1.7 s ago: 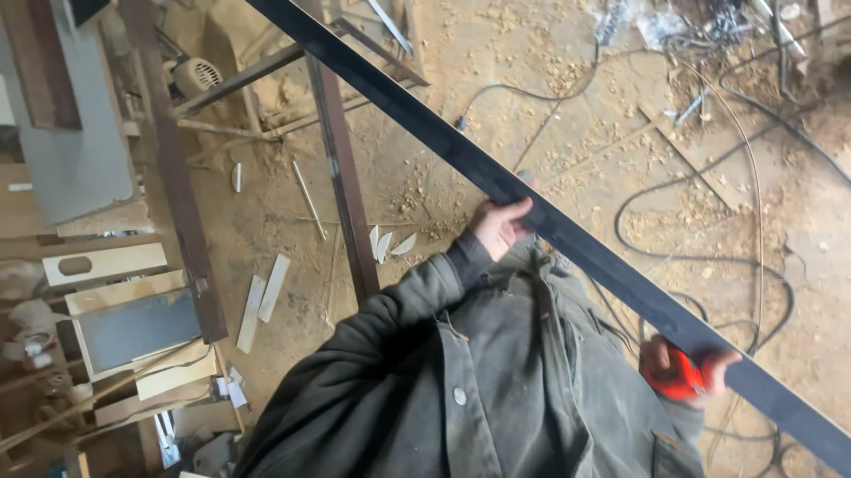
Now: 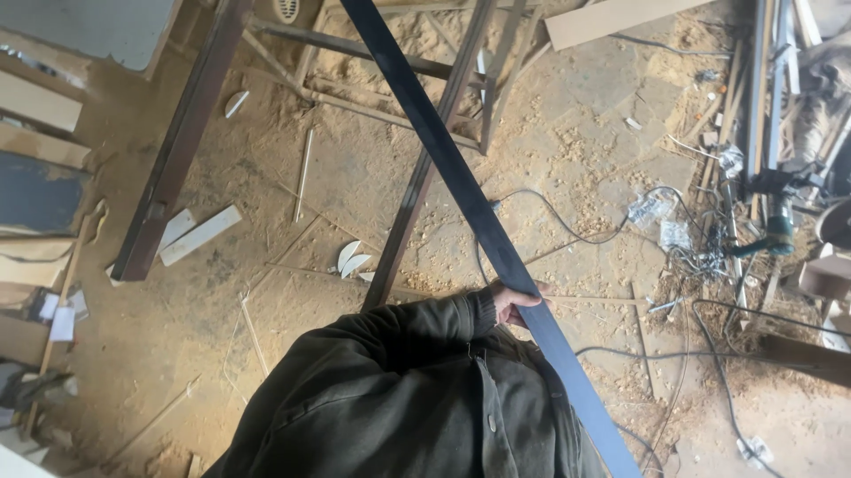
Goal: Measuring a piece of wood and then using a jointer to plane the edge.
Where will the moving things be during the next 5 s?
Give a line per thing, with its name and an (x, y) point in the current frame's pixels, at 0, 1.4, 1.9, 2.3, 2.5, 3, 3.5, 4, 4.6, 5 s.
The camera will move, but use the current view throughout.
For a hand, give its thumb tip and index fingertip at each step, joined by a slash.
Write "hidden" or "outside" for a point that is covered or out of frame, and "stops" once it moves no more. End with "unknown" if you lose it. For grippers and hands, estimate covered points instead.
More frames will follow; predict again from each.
long dark-faced wood strip: (465, 193) (396, 230) (428, 226) (409, 211) (390, 203) (359, 180) stops
red tape measure: hidden hidden (497, 307) (510, 341) (515, 345) (524, 356) (575, 390) outside outside outside
left hand: (536, 301)/(550, 288) (376, 211)/(378, 210) (467, 243)/(466, 244) (420, 210)/(418, 206) (435, 221)/(434, 222) (475, 252)/(475, 256) (557, 347)/(557, 347) (586, 450)/(570, 447) outside outside

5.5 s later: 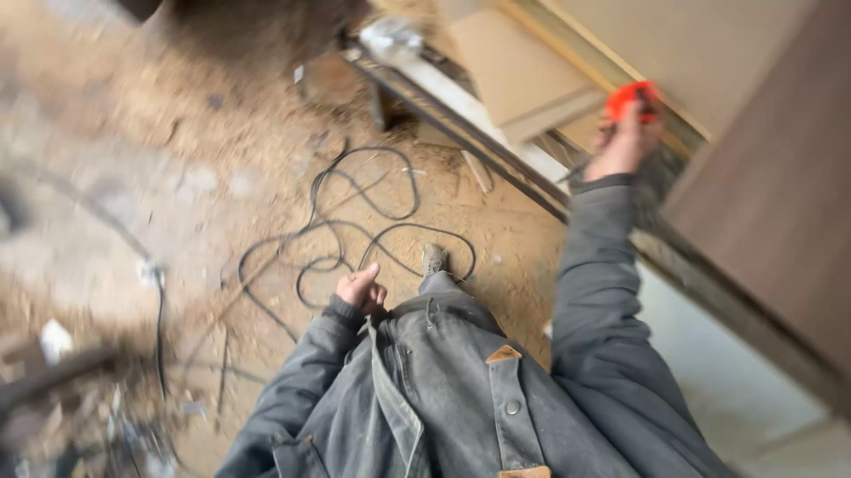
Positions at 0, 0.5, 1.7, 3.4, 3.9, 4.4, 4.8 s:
red tape measure: (632, 104) (638, 33) hidden hidden hidden hidden hidden
left hand: (370, 265)/(368, 294) (322, 234)/(334, 258) outside outside outside outside outside
right hand: (635, 98)/(635, 98) (594, 32)/(599, 18) outside outside unknown

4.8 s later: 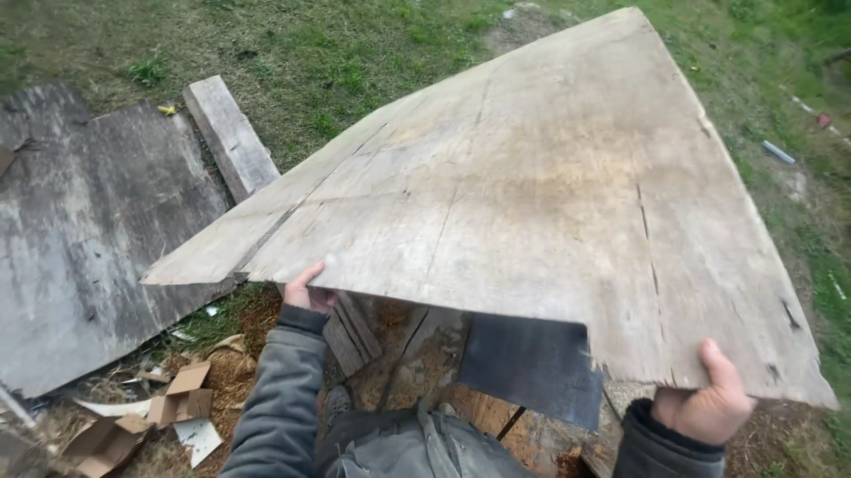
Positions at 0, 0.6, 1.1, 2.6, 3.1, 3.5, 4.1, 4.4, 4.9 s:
weathered plywood sheet: (532, 212) (414, 191) (338, 173) (169, 222) stops
left hand: (320, 264)/(331, 263) (270, 252)/(279, 252) (241, 296)/(256, 294) (147, 290)/(128, 291) (346, 315)/(346, 311) (384, 332)/(382, 328) (442, 351)/(436, 345) (445, 313)/(439, 310) (461, 262)/(446, 256)
right hand: (713, 347)/(751, 310) (566, 221)/(556, 195) (357, 114)/(377, 90) (226, 340)/(224, 330) (398, 372)/(404, 381) (438, 367)/(439, 369) (506, 376)/(502, 381) (514, 394)/(512, 412) (524, 398)/(516, 404)

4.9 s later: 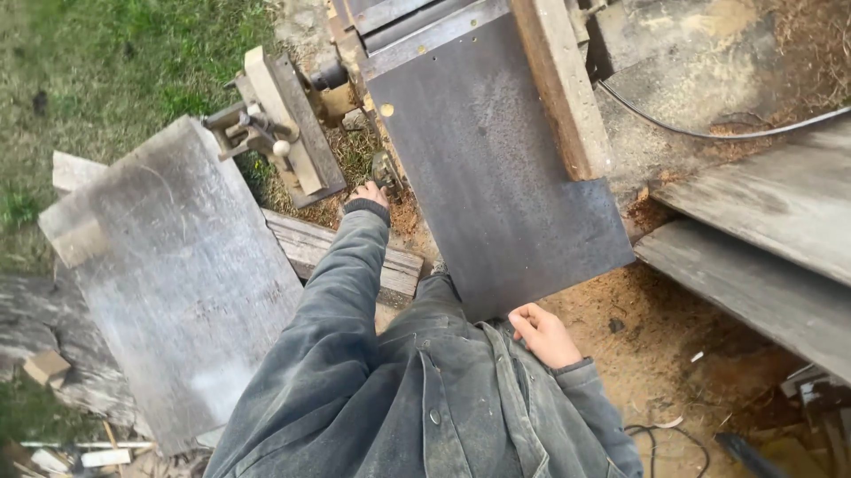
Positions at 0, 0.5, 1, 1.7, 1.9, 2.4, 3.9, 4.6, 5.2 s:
left hand: (383, 187)/(368, 190) (388, 187)/(372, 204) (379, 247)/(382, 233) (502, 358)/(510, 346) (550, 399)/(528, 380) outside/(607, 477) outside outside outside
right hand: (514, 315)/(512, 318) (498, 337)/(497, 338) (505, 373)/(502, 372) outside outside outside outside outside outside

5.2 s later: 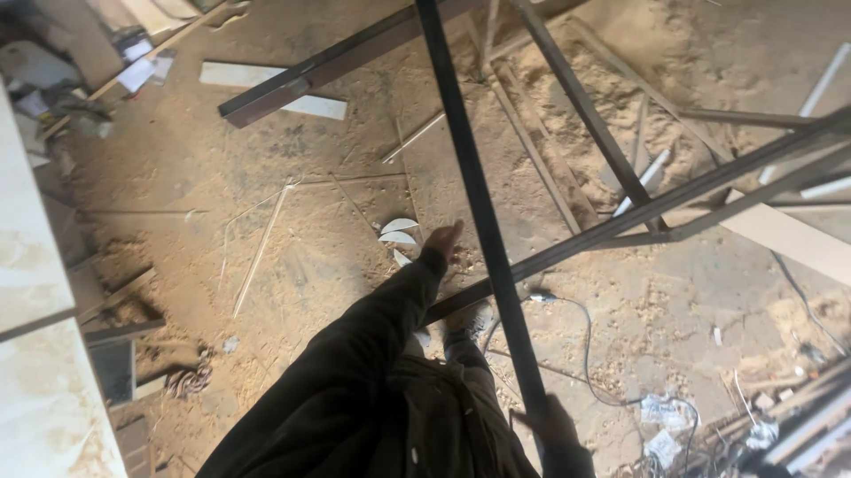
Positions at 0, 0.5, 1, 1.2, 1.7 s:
long dark-faced wood strip: (471, 179) (452, 197) (419, 247) (402, 342) outside
left hand: (460, 224)/(462, 239) (431, 270)/(458, 286) (375, 238)/(415, 260) (375, 258)/(417, 293) (407, 433)/(446, 467)
right hand: (514, 416)/(537, 405) (463, 392)/(462, 372) outside outside outside

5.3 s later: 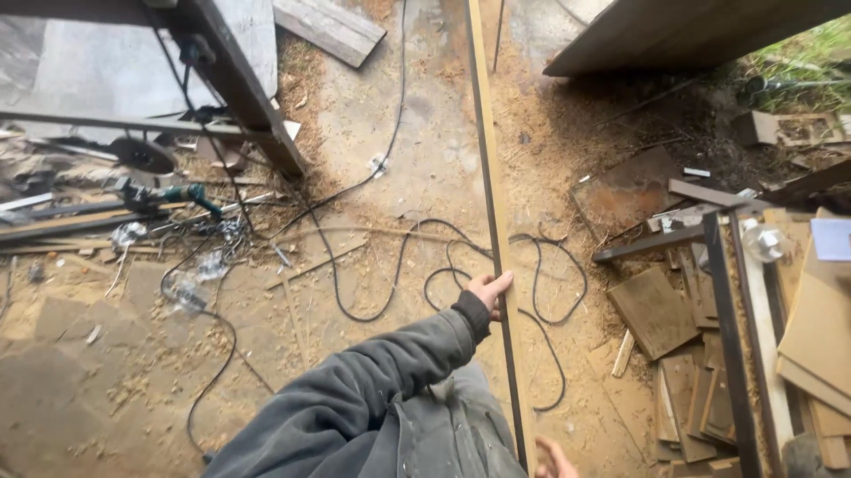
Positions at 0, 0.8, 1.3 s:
long dark-faced wood strip: (495, 226) (544, 17) outside
left hand: (508, 274)/(507, 282) (544, 54)/(517, 51) outside
right hand: (543, 462)/(538, 439) (572, 130)/(550, 155) (562, 87)/(547, 109)

